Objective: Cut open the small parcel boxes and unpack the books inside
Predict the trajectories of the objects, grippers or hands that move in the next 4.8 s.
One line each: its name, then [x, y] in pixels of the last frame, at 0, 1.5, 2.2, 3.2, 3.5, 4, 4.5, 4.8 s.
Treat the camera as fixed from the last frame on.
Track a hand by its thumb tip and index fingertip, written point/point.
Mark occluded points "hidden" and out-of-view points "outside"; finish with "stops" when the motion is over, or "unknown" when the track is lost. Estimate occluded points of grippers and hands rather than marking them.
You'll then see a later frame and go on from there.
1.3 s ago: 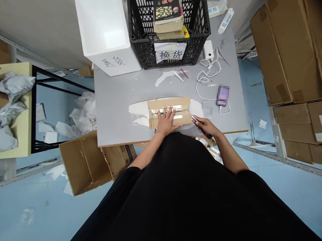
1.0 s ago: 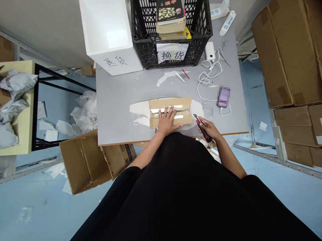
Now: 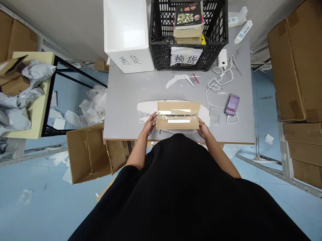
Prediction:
small cardboard parcel box: [178, 116] [180, 124] [180, 123] [179, 119] stops
red and black utility knife: hidden [208, 133] [208, 133] [208, 133] [208, 133] [206, 133] [208, 136] [175, 136]
left hand: [156, 120]/[157, 112] [163, 119]/[164, 124] [160, 129]/[163, 119] [162, 113]/[164, 121] [163, 117]/[164, 121] [162, 122]/[163, 116] [167, 124]/[163, 115] [167, 123]/[163, 114]
right hand: [195, 122]/[193, 117] [196, 119]/[195, 124] [196, 127]/[192, 124] [192, 118]/[194, 120] [195, 120]/[196, 123] [205, 132]/[208, 129] [209, 129]/[212, 127] [197, 121]/[197, 113]

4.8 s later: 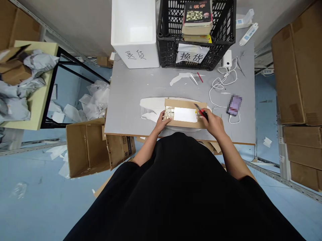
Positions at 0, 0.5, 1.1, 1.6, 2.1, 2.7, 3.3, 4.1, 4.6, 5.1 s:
red and black utility knife: [203, 112] [169, 114] [175, 107] [204, 113] [228, 120] [226, 130] [228, 127] [227, 136] [219, 136] [210, 128]
left hand: [171, 119]/[167, 110] [171, 119]/[169, 107] [171, 119]/[168, 107] [170, 119]/[168, 107] [171, 119]/[169, 107] [173, 119]/[169, 107] [183, 128]/[170, 107] [183, 128]/[169, 106] [183, 127]/[169, 106] [179, 125]/[170, 108]
right hand: [202, 117]/[202, 110] [181, 116]/[172, 113] [179, 115]/[170, 111] [197, 118]/[190, 115] [214, 120]/[206, 114] [214, 124]/[212, 117] [213, 122]/[210, 116] [212, 132]/[208, 125] [213, 132]/[212, 133] [204, 127]/[205, 128]

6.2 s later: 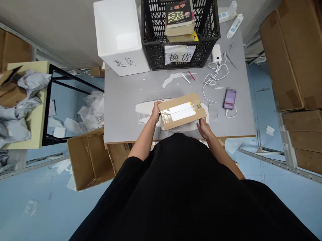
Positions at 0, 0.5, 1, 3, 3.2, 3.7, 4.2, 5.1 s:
small cardboard parcel box: [182, 111] [175, 109] [177, 112] stops
red and black utility knife: hidden [203, 129] [203, 129] [203, 129] [202, 123] [204, 120] [205, 115] [205, 112]
left hand: [159, 102]/[162, 104] [160, 124]/[160, 120] [163, 122]/[163, 123] [155, 120]/[157, 117] [156, 120]/[153, 115] [188, 118]/[185, 105] [189, 120]/[185, 106] [191, 124]/[186, 106]
right hand: [202, 116]/[203, 111] [188, 88]/[182, 91] [187, 102]/[184, 100] [195, 106]/[193, 104] [201, 120]/[205, 118] [200, 120]/[204, 119] [204, 115]/[203, 108] [203, 115]/[203, 108]

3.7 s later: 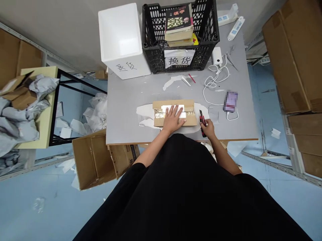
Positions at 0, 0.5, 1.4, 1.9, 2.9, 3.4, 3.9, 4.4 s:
red and black utility knife: [203, 123] [204, 118] [204, 115] [203, 118] [206, 130] [202, 125] [201, 128] [198, 134]
left hand: [186, 121]/[184, 108] [187, 123]/[183, 109] [190, 127]/[184, 109] [189, 128]/[184, 110] [189, 128]/[184, 110] [179, 126]/[174, 113] [178, 127]/[173, 115] [178, 127]/[175, 117]
right hand: [200, 123]/[203, 121] [202, 119]/[202, 111] [202, 118]/[202, 111] [203, 122]/[202, 115] [206, 132]/[205, 125] [202, 127]/[203, 122] [189, 121]/[190, 113] [184, 127]/[185, 116]

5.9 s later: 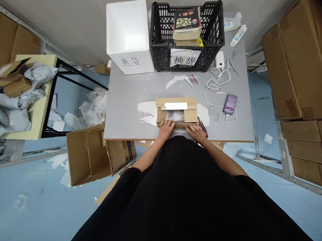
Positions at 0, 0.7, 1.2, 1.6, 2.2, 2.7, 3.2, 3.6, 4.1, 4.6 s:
left hand: [173, 127]/[175, 123] [163, 114]/[163, 107] [156, 106]/[161, 97] [159, 100]/[161, 100] [160, 97]/[157, 94] [163, 97]/[160, 94] [169, 114]/[171, 114] [171, 113]/[167, 114] [150, 113]/[149, 111] [159, 113]/[158, 110]
right hand: [190, 131]/[185, 129] [188, 114]/[191, 102] [190, 108]/[193, 96] [197, 99]/[193, 100] [193, 96]/[193, 100] [193, 99]/[193, 95] [180, 119]/[179, 115] [195, 111]/[189, 107] [199, 110]/[200, 105] [192, 114]/[192, 108]

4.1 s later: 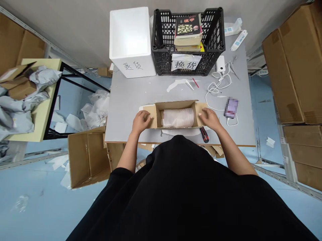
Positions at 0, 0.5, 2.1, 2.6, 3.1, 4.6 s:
books wrapped in white foam: [178, 118] [178, 118] [177, 118] [175, 118] [175, 121] [179, 110]
left hand: [151, 117]/[150, 115] [160, 117]/[159, 114] [176, 121]/[169, 112] [175, 117]/[168, 111] [174, 116]/[170, 113] [175, 109]/[175, 107]
right hand: [200, 114]/[201, 110] [193, 119]/[193, 112] [180, 124]/[180, 111] [180, 123]/[181, 111] [176, 120]/[178, 112] [186, 103]/[181, 105]

